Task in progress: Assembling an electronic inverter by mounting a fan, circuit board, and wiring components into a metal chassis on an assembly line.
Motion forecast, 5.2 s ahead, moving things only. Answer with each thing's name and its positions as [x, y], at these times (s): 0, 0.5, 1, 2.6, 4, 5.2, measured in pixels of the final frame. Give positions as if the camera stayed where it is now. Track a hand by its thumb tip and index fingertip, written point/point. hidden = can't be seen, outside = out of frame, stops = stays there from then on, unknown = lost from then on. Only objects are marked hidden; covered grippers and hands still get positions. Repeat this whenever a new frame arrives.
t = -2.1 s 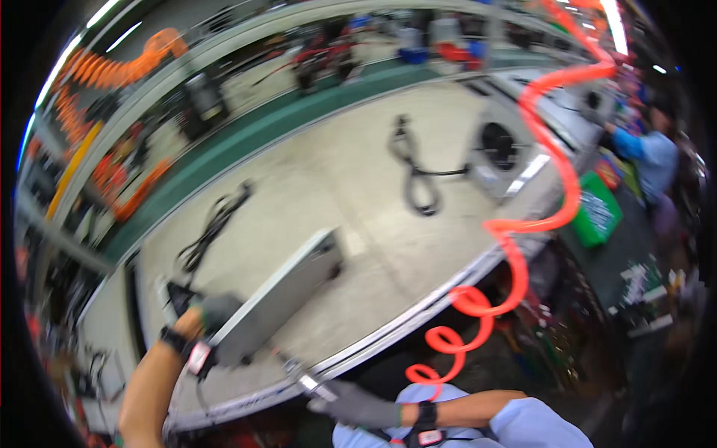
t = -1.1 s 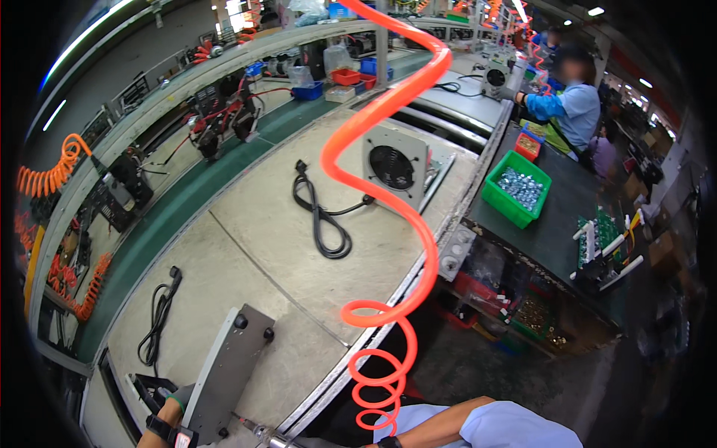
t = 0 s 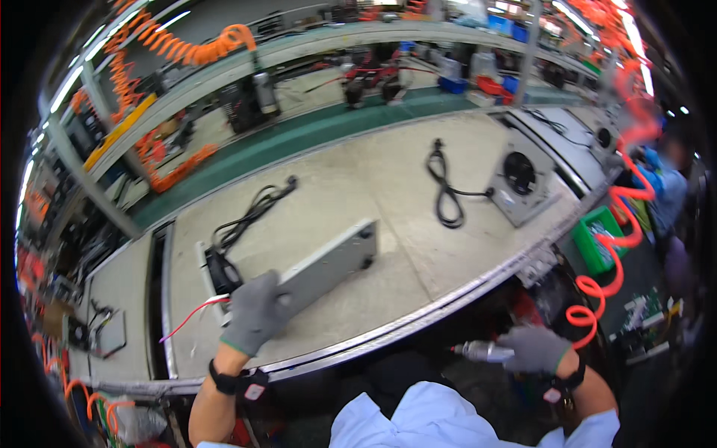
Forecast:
metal chassis with black fan: [297, 280] [281, 283] [285, 292] [295, 280] [270, 293] [270, 293]
silver air screwdriver with red hose: [490, 352] [537, 275] hidden hidden [534, 285] [534, 285]
green circuit board with blue capacitors: hidden hidden hidden outside [304, 287] [308, 294]
left hand: [288, 294]/[276, 285] [287, 318]/[284, 312] [317, 324]/[312, 320] outside [306, 280]/[283, 271] [309, 285]/[284, 274]
right hand: [506, 363]/[505, 352] [534, 288]/[533, 273] [476, 266]/[481, 255] [344, 263]/[330, 245] [346, 275]/[327, 259] [348, 280]/[322, 264]

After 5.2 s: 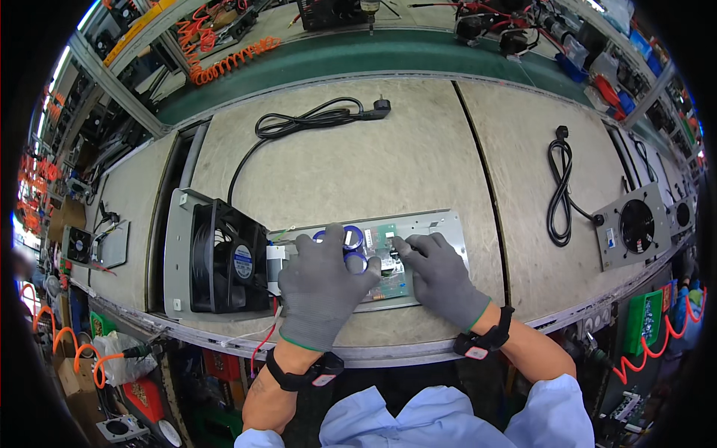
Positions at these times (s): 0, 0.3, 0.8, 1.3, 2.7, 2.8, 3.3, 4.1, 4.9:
air screwdriver with green collar and orange hose: [371, 7] hidden hidden hidden [446, 22] [453, 33] [459, 239] [468, 294] [468, 314]
small round white screw dish: [170, 433] [170, 433] [170, 433] [170, 433] [170, 433] [170, 433] [171, 426] [371, 352] [384, 337]
left hand: [370, 263]/[341, 240] [363, 259]/[337, 235] [358, 259]/[330, 233] [363, 255]/[337, 233] [362, 305]/[310, 270] [345, 325]/[299, 298] [177, 417]/[161, 431] [386, 362]/[351, 334] [402, 351]/[391, 323]
right hand: [419, 266]/[395, 239] [415, 266]/[392, 238] [413, 266]/[391, 238] [415, 268]/[394, 240] [418, 3]/outside [431, 24]/[425, 2] [436, 249]/[434, 226] [424, 307]/[430, 296] [411, 326]/[422, 305]

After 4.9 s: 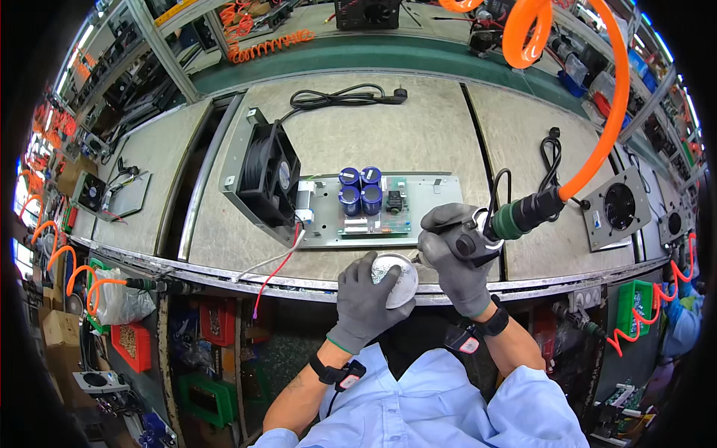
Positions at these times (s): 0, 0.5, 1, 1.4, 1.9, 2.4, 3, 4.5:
air screwdriver with green collar and orange hose: [470, 239] [454, 229] [438, 228] [461, 211] [460, 175] [450, 183] [436, 224] [440, 226]
right hand: [424, 241]/[433, 218] [408, 233]/[414, 215] [395, 234]/[398, 220] [416, 217]/[421, 201] [417, 185]/[421, 169] [411, 193]/[414, 173] [397, 233]/[397, 216] [395, 235]/[396, 211]

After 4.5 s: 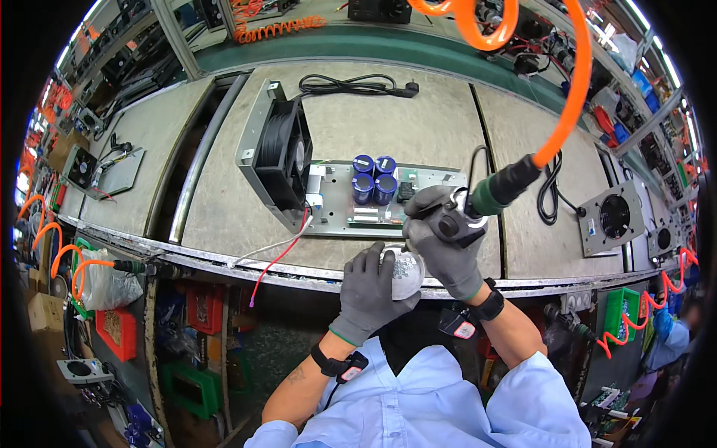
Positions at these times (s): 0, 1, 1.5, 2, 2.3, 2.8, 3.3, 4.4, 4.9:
air screwdriver with green collar and orange hose: [457, 220] [455, 105] [477, 115] [457, 219] [455, 220] [449, 179] [344, 83] outside outside
right hand: [411, 226]/[415, 202] [426, 113]/[431, 101] [438, 128]/[445, 116] [411, 221]/[416, 208] [410, 224]/[415, 207] [405, 196]/[414, 161] [337, 107]/[339, 97] outside [360, 89]/[359, 95]

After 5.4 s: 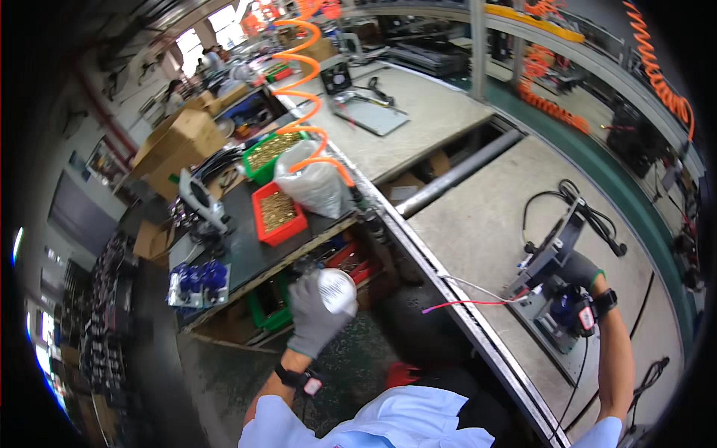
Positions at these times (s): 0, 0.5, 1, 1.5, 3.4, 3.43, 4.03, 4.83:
metal chassis with black fan: [551, 289] [551, 289] [546, 292] [548, 293] [577, 315] stops
small round white screw dish: [336, 290] [257, 253] [260, 260] stops
black power cord: [592, 215] [592, 215] [595, 216] [579, 222] [591, 236] stops
left hand: [349, 305]/[319, 274] [267, 249]/[238, 238] [509, 239]/[521, 225] [512, 256]/[524, 249] [529, 336]/[524, 342] [530, 336]/[526, 343] [540, 328]/[537, 340] [517, 349]/[515, 347]
right hand: [551, 268]/[544, 258] [544, 265]/[543, 263] [548, 263]/[545, 258] [574, 265]/[571, 264] [568, 320]/[568, 308] [562, 335]/[561, 323] [538, 351]/[541, 349] [539, 327]/[541, 323]

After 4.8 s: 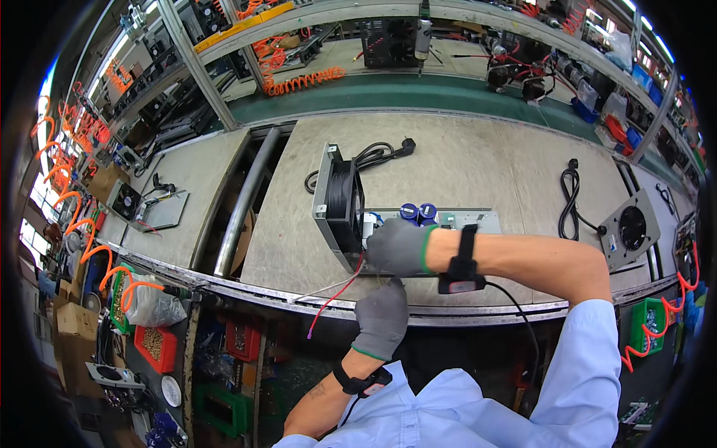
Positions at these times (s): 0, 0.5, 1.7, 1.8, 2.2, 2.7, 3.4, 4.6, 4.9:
left hand: [396, 293]/[393, 293] [404, 281]/[404, 289] [417, 272]/[417, 283] [418, 274]/[418, 284] [405, 261]/[407, 245] [402, 262]/[406, 241] [401, 263]/[405, 242] [406, 262]/[407, 241] [409, 268]/[409, 247]
right hand: [393, 263]/[393, 258] [400, 203]/[410, 203] [419, 297]/[433, 313] [420, 298]/[433, 311] [450, 277]/[451, 273] [435, 255]/[429, 247] [444, 255]/[438, 250] [437, 256]/[436, 244] [427, 224]/[424, 219]

